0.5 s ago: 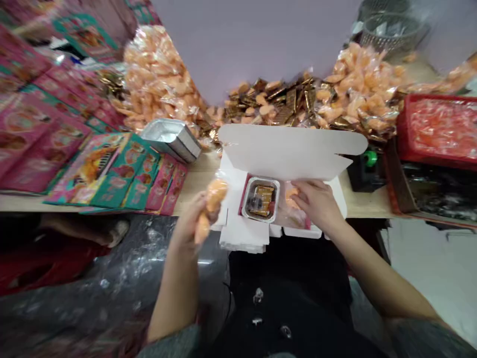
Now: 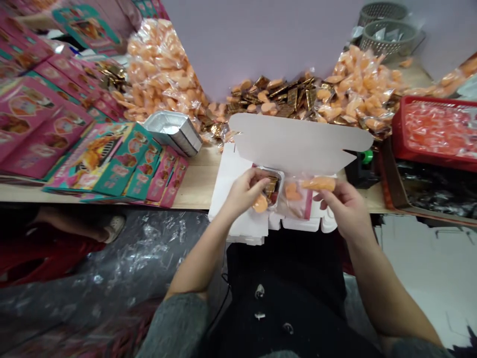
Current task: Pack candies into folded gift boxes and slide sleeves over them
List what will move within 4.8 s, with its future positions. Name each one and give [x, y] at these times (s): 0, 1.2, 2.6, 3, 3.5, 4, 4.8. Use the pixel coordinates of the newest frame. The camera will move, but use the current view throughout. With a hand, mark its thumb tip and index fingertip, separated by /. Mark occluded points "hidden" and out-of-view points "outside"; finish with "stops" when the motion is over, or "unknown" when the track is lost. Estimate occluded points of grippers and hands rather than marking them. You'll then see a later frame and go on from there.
pink gift box with white interior: [283, 185] [283, 185] [286, 182] [286, 182] [283, 195] [283, 171] [282, 174]
round orange candy in clear wrapper: [293, 192] [293, 192] [300, 194] [303, 193] hidden hidden hidden
drumstick-shaped orange candy in clear wrapper: [319, 184] [289, 199] [287, 202] [292, 201] hidden hidden hidden
small orange candy in clear wrapper: [260, 203] [268, 187] [274, 188] [276, 188] hidden hidden hidden
left hand: [272, 182]/[273, 177] [265, 184]/[272, 186] [259, 191]/[255, 168] [253, 161]/[257, 147] [251, 207]/[257, 180] [261, 176]/[256, 156] [238, 156]/[247, 154]
right hand: [316, 191]/[315, 185] [297, 188]/[291, 183] [319, 207]/[317, 203] [324, 170]/[324, 163] [308, 215]/[309, 189] [326, 139]/[319, 142] [308, 179]/[315, 158]

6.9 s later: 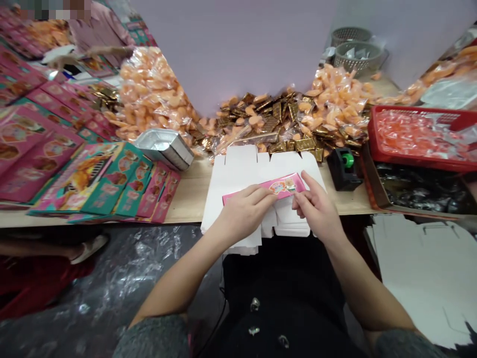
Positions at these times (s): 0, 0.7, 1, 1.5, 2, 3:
left hand: [270, 203]/[280, 198] [286, 195]/[283, 181] [262, 211]/[257, 177] [256, 204]/[253, 177] [245, 213]/[253, 207] [254, 220]/[241, 194]
right hand: [294, 194]/[300, 171] [319, 198]/[332, 181] [359, 170]/[356, 176] [358, 181]/[359, 189] [275, 212]/[281, 186] [292, 237]/[292, 218]

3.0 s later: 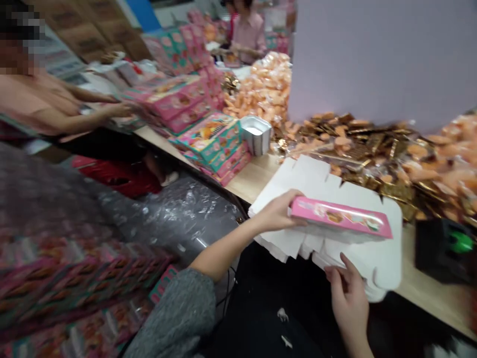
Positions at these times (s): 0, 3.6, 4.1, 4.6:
pink gift box with white interior: [341, 218] [198, 121] stops
left hand: [310, 229]/[307, 199] [321, 198]/[318, 192] [320, 197]/[316, 191] [309, 217]/[324, 207]

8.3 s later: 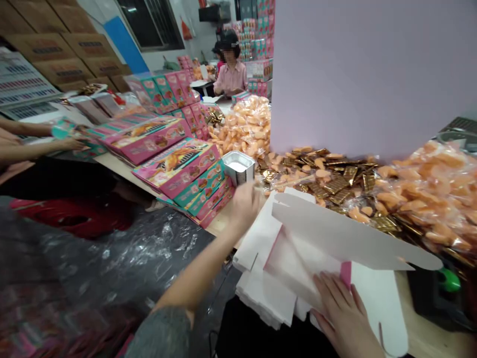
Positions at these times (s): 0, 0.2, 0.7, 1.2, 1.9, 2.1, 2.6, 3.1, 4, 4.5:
pink gift box with white interior: [313, 257] [317, 255] [317, 254] [323, 260] [321, 251] stops
foil tray: [238, 161] [237, 160] [240, 182] [300, 260] [300, 255] stops
orange candy in clear wrapper: hidden hidden hidden hidden hidden hidden hidden [386, 221] [433, 280] [311, 262]
gold foil candy packet: hidden hidden hidden hidden hidden hidden hidden hidden [279, 164] [254, 234]
left hand: [258, 190]/[258, 183] [249, 168]/[249, 170] [258, 209]/[250, 207] [310, 315]/[307, 271] [289, 171]/[290, 171] [300, 167]/[296, 165] [299, 179]/[294, 177] [297, 166]/[294, 166] [295, 167]/[295, 159] [261, 237]/[258, 223]
right hand: [316, 305]/[312, 281] [321, 306]/[318, 287] [320, 301]/[318, 283] [324, 312]/[325, 284] [404, 245]/[403, 240] [341, 180]/[334, 170] unknown

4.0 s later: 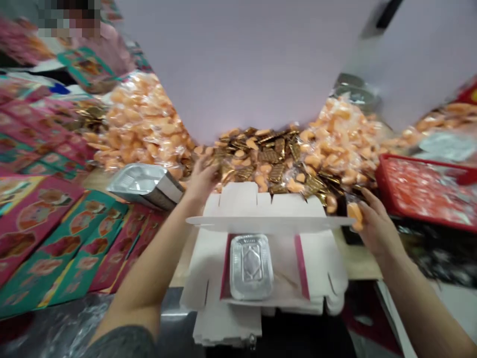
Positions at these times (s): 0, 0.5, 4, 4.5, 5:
orange candy in clear wrapper: [355, 215] [274, 271] [286, 258] stops
gold foil candy packet: [214, 161] [204, 272] [251, 255] stops
bunch of flat white box blanks: [443, 318] [443, 318] outside outside outside
left hand: [219, 167]/[217, 156] [193, 281]/[190, 259] unknown
right hand: [360, 202]/[358, 190] [280, 270]/[268, 259] outside/[426, 350] outside outside

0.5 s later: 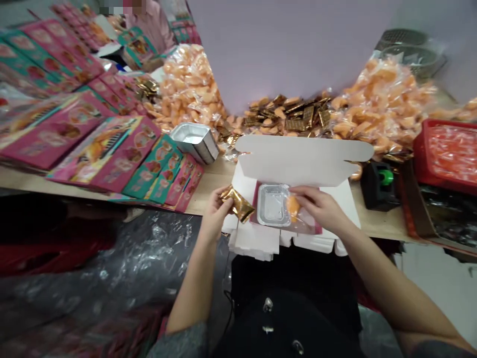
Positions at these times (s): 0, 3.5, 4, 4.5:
orange candy in clear wrapper: [293, 207] [304, 203] stops
gold foil candy packet: [238, 203] [274, 197] stops
bunch of flat white box blanks: [436, 288] outside outside outside
right hand: [300, 198]/[290, 193] [420, 310]/[430, 307] [474, 340]/[476, 319] outside

